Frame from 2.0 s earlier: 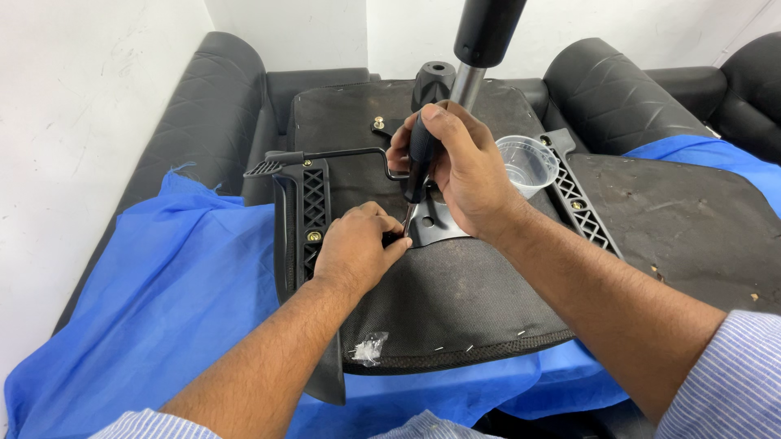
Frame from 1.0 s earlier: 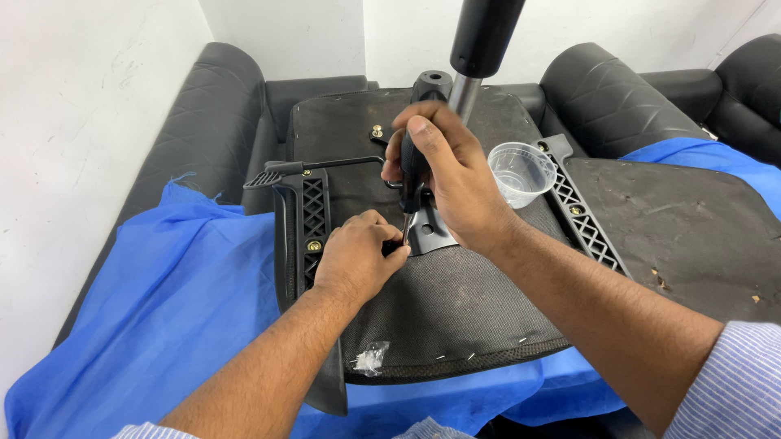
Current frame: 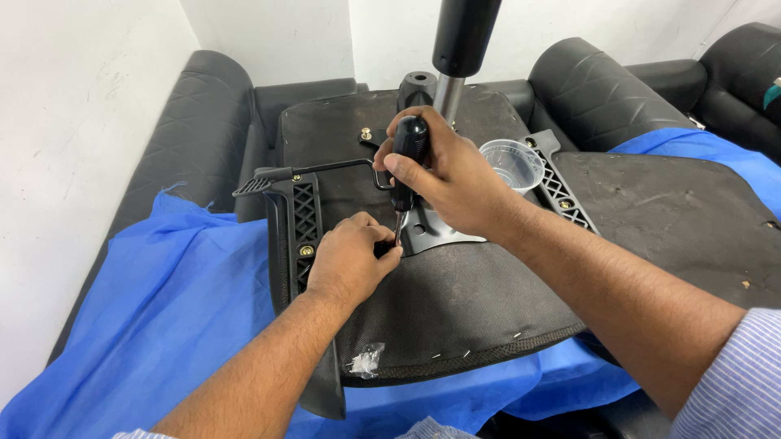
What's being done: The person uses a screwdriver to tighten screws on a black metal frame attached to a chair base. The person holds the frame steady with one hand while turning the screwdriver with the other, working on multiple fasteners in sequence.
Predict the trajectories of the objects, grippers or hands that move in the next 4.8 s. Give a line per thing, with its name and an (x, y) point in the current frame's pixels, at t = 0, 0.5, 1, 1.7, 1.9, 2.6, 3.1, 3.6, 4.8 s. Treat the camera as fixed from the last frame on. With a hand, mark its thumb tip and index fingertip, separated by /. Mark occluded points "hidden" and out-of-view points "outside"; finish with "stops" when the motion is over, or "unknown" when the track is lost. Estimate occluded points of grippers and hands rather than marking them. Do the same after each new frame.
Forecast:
right hand: (389, 162)/(394, 135) (388, 161)/(408, 95) (384, 184)/(389, 116) (396, 183)/(406, 110) (391, 184)/(404, 110) (393, 184)/(410, 106) (378, 180)/(401, 108) (392, 157)/(409, 116) (388, 150)/(399, 129)

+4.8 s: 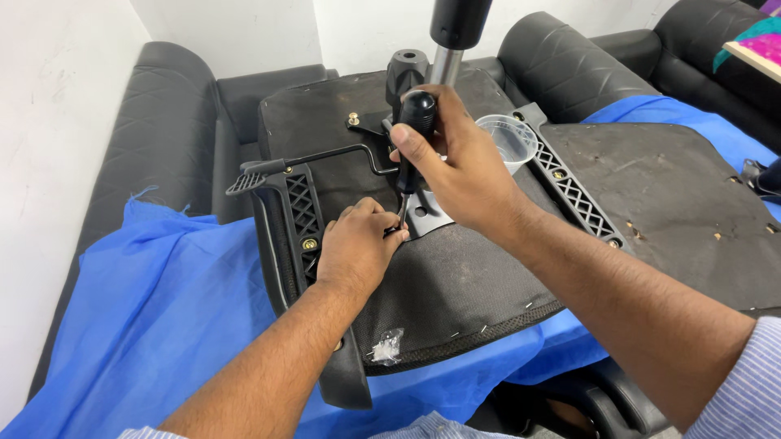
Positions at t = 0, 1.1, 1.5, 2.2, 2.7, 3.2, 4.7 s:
black-handled screwdriver: (412, 154) (419, 154) (413, 149) (410, 149) (408, 142) (408, 144) (498, 159)
left hand: (406, 236)/(395, 229) (406, 235)/(397, 225) (404, 233)/(393, 224) (402, 236)/(391, 231) (405, 240)/(392, 220) (406, 240)/(393, 221) (508, 218)/(493, 211)
right hand: (397, 133)/(404, 112) (411, 144)/(430, 103) (403, 155)/(405, 90) (399, 162)/(390, 91) (389, 162)/(399, 77) (385, 155)/(405, 65) (522, 174)/(500, 152)

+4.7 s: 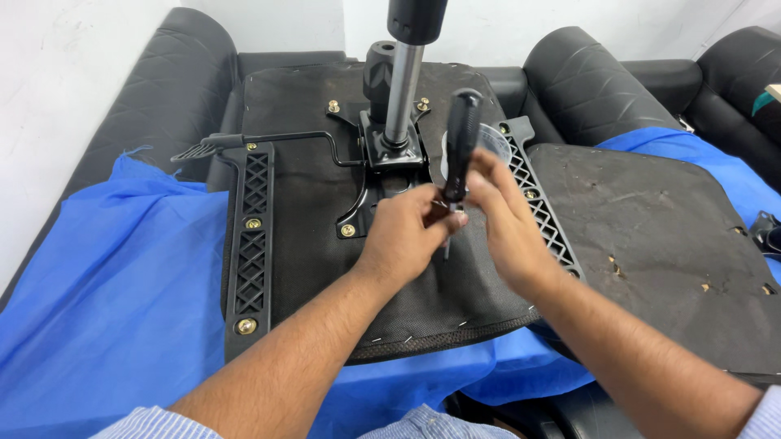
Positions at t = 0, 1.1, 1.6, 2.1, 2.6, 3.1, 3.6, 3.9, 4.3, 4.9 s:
black-handled screwdriver: (459, 161) (670, 82) (722, 66) (574, 99) (478, 169) (566, 156) (536, 148) (533, 149) (512, 132) (513, 132)
left hand: (461, 222)/(451, 214) (464, 264)/(456, 213) (467, 263)/(457, 213) (466, 244)/(458, 211) (499, 203)/(484, 192) (469, 224)/(456, 207) (465, 218)/(459, 213) (467, 217)/(457, 210) stops
right hand: (477, 178)/(463, 154) (625, 148)/(574, 190) (681, 128)/(607, 176) (541, 165)/(527, 161) (471, 220)/(463, 192) (522, 168)/(529, 156) (493, 173)/(504, 155) (491, 170)/(494, 154) (479, 158)/(482, 159) (485, 157)/(484, 150)

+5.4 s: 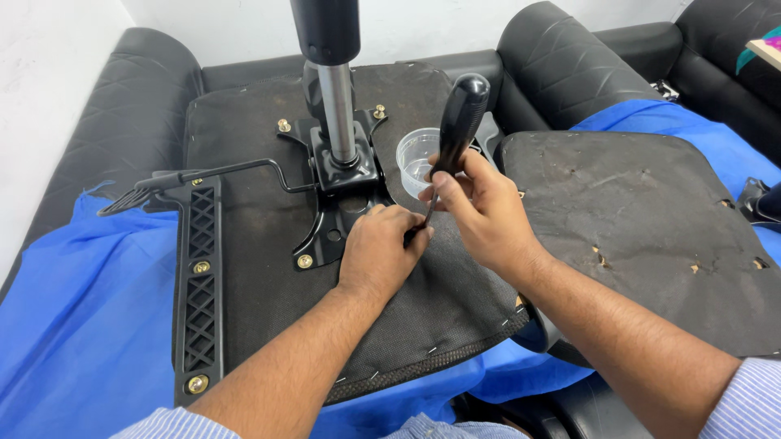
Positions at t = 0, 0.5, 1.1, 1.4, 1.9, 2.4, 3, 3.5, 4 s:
black-handled screwdriver: (454, 143) (465, 146) (451, 139) (449, 142) (457, 142) (449, 144) (460, 144) (461, 146) (470, 144)
right hand: (437, 176)/(430, 162) (439, 179)/(429, 157) (440, 173)/(426, 158) (430, 176)/(426, 162) (431, 171)/(433, 154) (428, 180)/(431, 160) (429, 183)/(442, 161) (426, 182)/(437, 156) (439, 152)/(437, 138)

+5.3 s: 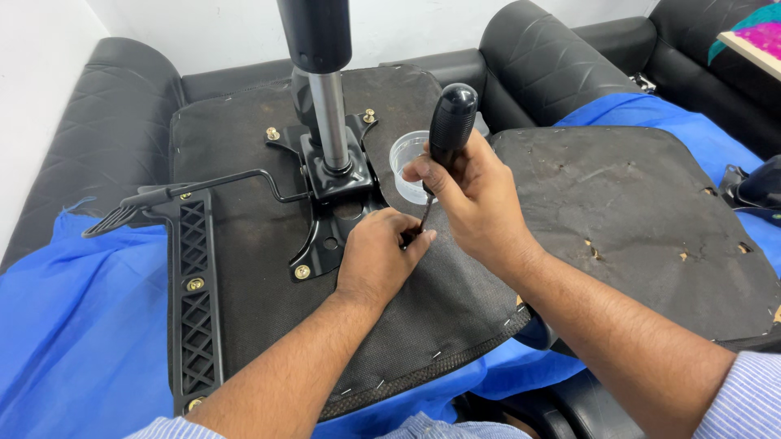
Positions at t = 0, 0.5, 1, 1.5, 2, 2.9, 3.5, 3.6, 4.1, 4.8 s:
black-handled screwdriver: (444, 146) (461, 146) (453, 144) (448, 146) (441, 151) (445, 149) (451, 150) (450, 150) (454, 150) (447, 152)
right hand: (422, 163)/(428, 148) (523, 101)/(454, 103) (483, 83)/(436, 112) (455, 82)/(434, 87) (441, 101)/(443, 96) (459, 99)/(456, 102) (471, 89)/(452, 98) (495, 90)/(438, 100) (493, 89)/(452, 94) (479, 96)/(439, 105)

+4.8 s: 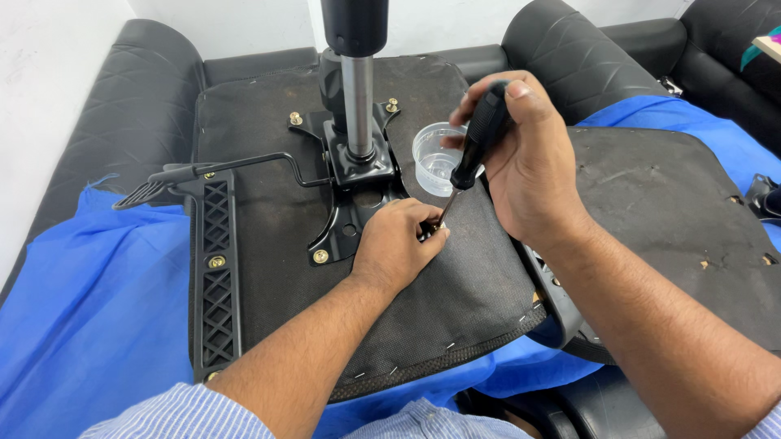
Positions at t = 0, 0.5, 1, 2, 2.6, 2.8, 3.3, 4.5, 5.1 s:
black-handled screwdriver: (478, 140) (473, 142) (477, 141) (466, 145) (463, 146) (469, 144) (475, 146) (484, 155) (472, 155)
right hand: (517, 84)/(473, 93) (509, 86)/(467, 97) (506, 79)/(472, 88) (493, 94)/(478, 108) (492, 91)/(465, 107) (499, 86)/(466, 97) (501, 95)/(487, 109) (516, 107)/(492, 118) (507, 109)/(470, 117)

